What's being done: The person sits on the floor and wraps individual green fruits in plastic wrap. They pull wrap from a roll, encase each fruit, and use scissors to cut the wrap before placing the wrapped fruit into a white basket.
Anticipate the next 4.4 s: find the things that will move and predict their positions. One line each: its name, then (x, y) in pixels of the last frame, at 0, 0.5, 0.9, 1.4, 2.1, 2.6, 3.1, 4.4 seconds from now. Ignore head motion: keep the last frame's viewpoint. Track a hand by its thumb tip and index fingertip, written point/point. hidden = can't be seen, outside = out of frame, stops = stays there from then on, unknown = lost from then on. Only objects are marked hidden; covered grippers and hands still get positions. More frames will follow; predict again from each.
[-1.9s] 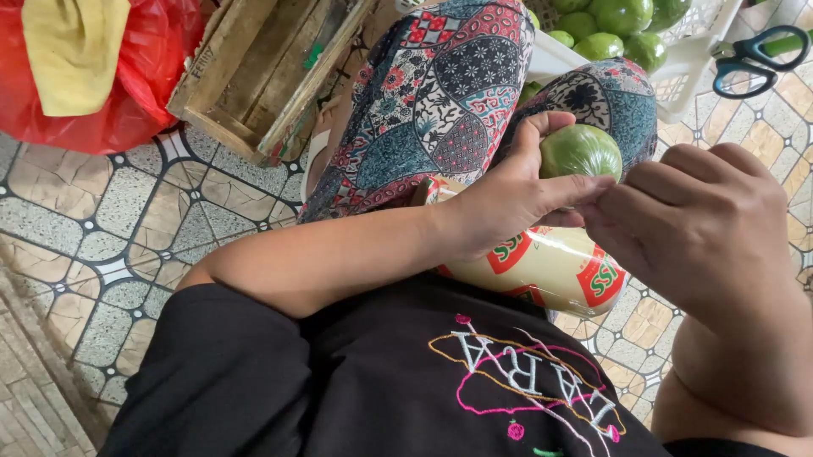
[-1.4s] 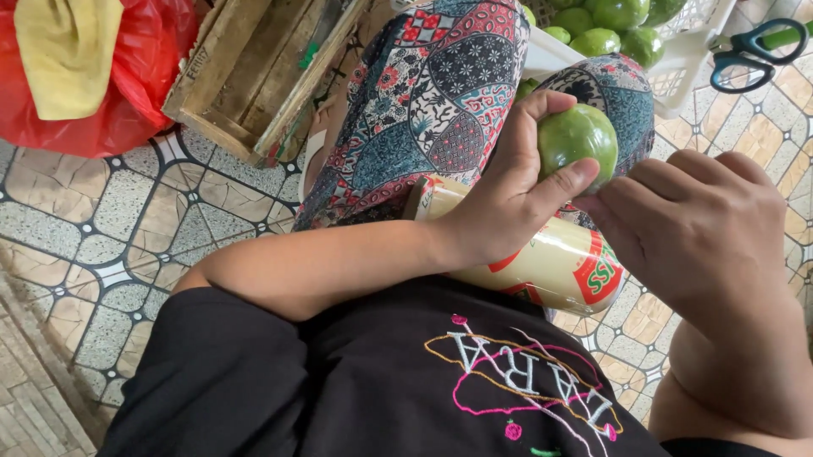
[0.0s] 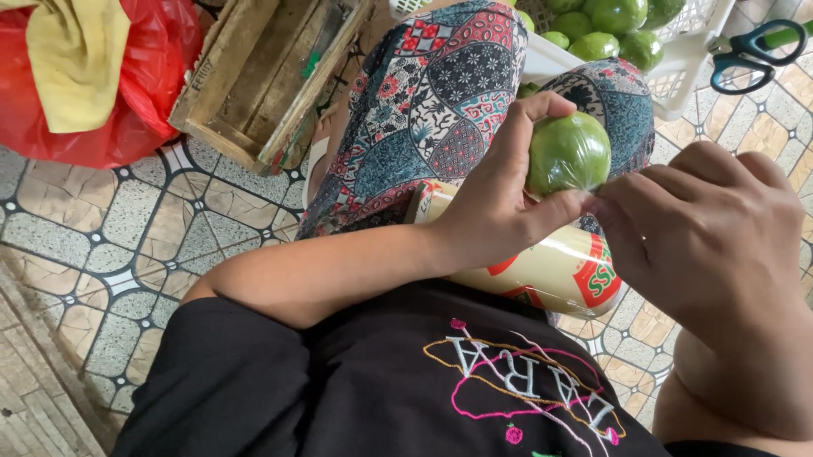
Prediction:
green guava: (569, 154) (588, 206) (578, 182) (618, 142) (678, 11) (691, 10) (691, 10) hidden
roll of plastic wrap: (521, 253) (521, 253) (521, 253) (521, 253) (533, 231) (534, 226) (535, 214) (518, 227)
left hand: (585, 202)/(570, 117) (601, 274)/(600, 160) (576, 216)/(579, 154) (573, 180)/(582, 145) (619, 210)/(621, 189) (617, 195)/(623, 176) (604, 187)/(621, 160) (588, 259)/(607, 189)
right hand: (593, 184)/(626, 207) (635, 235)/(614, 157) (639, 152)/(610, 131) (575, 186)/(621, 106) (650, 38)/outside outside (537, 80)/(536, 58) (760, 39)/outside

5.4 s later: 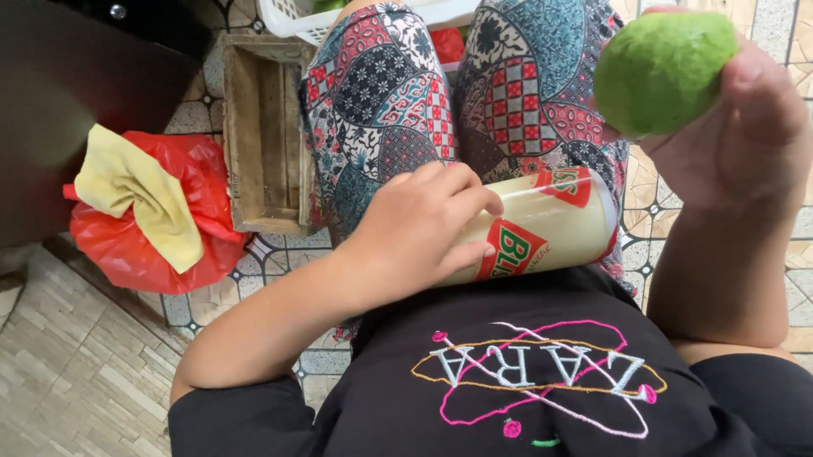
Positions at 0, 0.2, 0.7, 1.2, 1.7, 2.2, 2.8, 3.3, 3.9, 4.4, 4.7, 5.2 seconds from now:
green guava: (662, 72) (632, 81) (620, 84) (617, 85) (628, 88) (644, 85) (641, 82) (615, 72) (595, 83) (510, 127) (492, 157) (477, 206)
roll of plastic wrap: (503, 231) (498, 229) (495, 230) (489, 228) (491, 227) (490, 228) (489, 228) (486, 220) (484, 223) (476, 226) (465, 236) (463, 234)
left hand: (486, 248)/(492, 213) (489, 251)/(486, 221) (491, 221)/(481, 226) (490, 213)/(494, 219) (556, 218)/(542, 210) (556, 211)/(559, 192) (577, 261)/(579, 193) (496, 196)/(508, 210) (486, 260)/(463, 252) (495, 227)/(492, 243) (506, 241)/(507, 262) (536, 258)/(541, 278)
right hand: (731, 66)/(645, 20) (686, 84)/(619, 32) (671, 86)/(614, 32) (667, 87)/(608, 33) (680, 93)/(620, 34) (702, 89)/(636, 29) (696, 83)/(634, 27) (668, 70)/(600, 25) (647, 83)/(582, 29) (532, 137)/(492, 84) (514, 184)/(470, 114) (493, 248)/(452, 171)

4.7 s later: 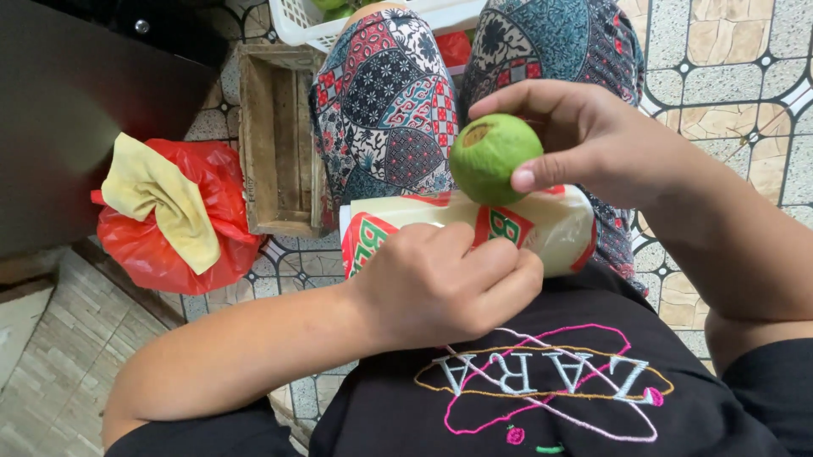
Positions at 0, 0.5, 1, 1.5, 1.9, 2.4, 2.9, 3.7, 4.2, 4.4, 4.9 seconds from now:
green guava: (495, 159) (481, 207) (461, 223) (456, 227) (436, 225) (455, 224) (465, 226) (464, 259) (453, 248) (443, 252) (428, 262)
roll of plastic wrap: (470, 237) (467, 235) (470, 228) (470, 228) (470, 228) (470, 228) (433, 234) (424, 242) (438, 240) stops
left hand: (508, 241)/(510, 262) (535, 257)/(541, 277) (480, 170)/(473, 179) (484, 175)/(473, 192) (466, 160)/(452, 179) (489, 290)/(449, 170) (498, 317)/(439, 153) (486, 298)/(455, 215) (473, 287)/(471, 211) (466, 267)/(468, 251) (440, 248)/(470, 248)
right hand: (517, 186)/(474, 117) (496, 248)/(456, 173) (520, 207)/(468, 134) (548, 128)/(520, 134) (429, 269)/(418, 222) (446, 243)/(446, 184) (471, 274)/(453, 166) (469, 293)/(441, 196) (496, 229)/(458, 204) (508, 324)/(440, 205) (434, 278)/(398, 233)

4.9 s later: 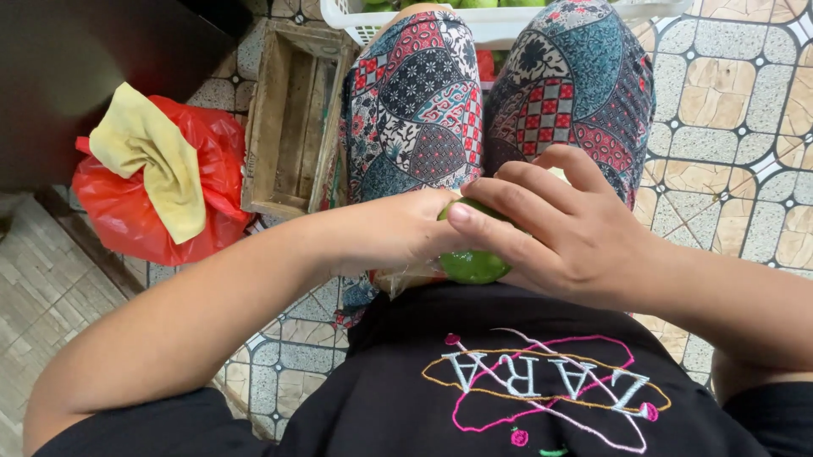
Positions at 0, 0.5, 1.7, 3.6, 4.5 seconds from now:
green guava: (475, 244) (478, 257) (480, 204) (529, 153) (533, 151)
blue and black scissors: hidden hidden hidden (714, 179) (586, 180)
left hand: (498, 228)/(506, 241) (510, 243)/(480, 153) (489, 246)/(511, 163) (529, 209)/(553, 106) (538, 209)/(559, 101)
right hand: (483, 258)/(455, 210) (470, 268)/(466, 268) (528, 225)/(534, 74) (755, 241)/(734, 144) (616, 222)/(575, 163)

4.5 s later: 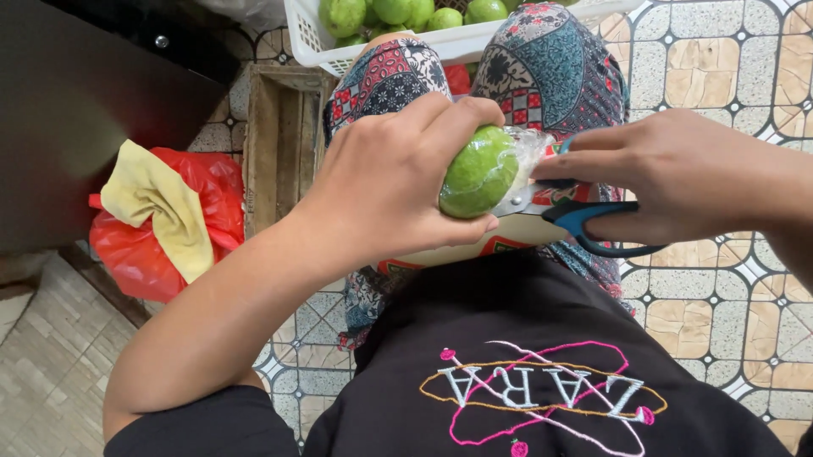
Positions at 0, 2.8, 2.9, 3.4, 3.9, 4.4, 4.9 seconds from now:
green guava: (478, 171) (399, 65) (379, 60) (403, 55) (412, 60) (395, 23) (416, 50)
blue and black scissors: (540, 190) hidden outside stops
left hand: (494, 224)/(491, 123) (397, 57)/(414, 35) (380, 46)/(393, 20) (435, 82)/(396, 2) (449, 83)/(405, 17) (451, 51)/outside (461, 78)/(392, 8)

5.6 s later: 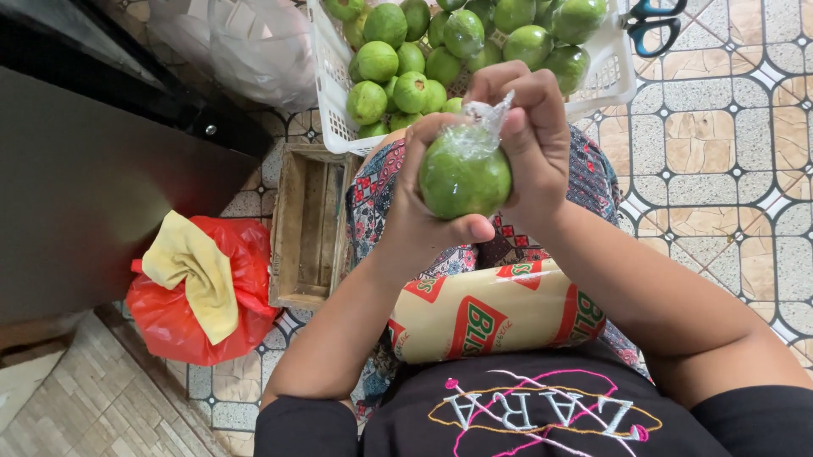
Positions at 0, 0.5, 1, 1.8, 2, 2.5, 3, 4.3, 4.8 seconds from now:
green guava: (465, 175) (459, 163) (385, 153) (427, 194) (430, 196) (441, 272) (450, 306) (476, 275) (467, 284)
left hand: (484, 228)/(458, 127) (484, 207)/(443, 109) (409, 157)/(374, 121) (464, 207)/(428, 143) (461, 206)/(429, 142) (425, 298)/(494, 228) (428, 308)/(515, 264) (485, 293)/(501, 192) (446, 257)/(536, 237)
right hand: (513, 114)/(507, 122) (488, 111)/(498, 107) (440, 203)/(454, 201) (583, 88)/(577, 84) (479, 201)/(482, 102) (465, 240)/(456, 235) (523, 278)/(500, 273) (525, 248)/(515, 242) (521, 259)/(502, 240)

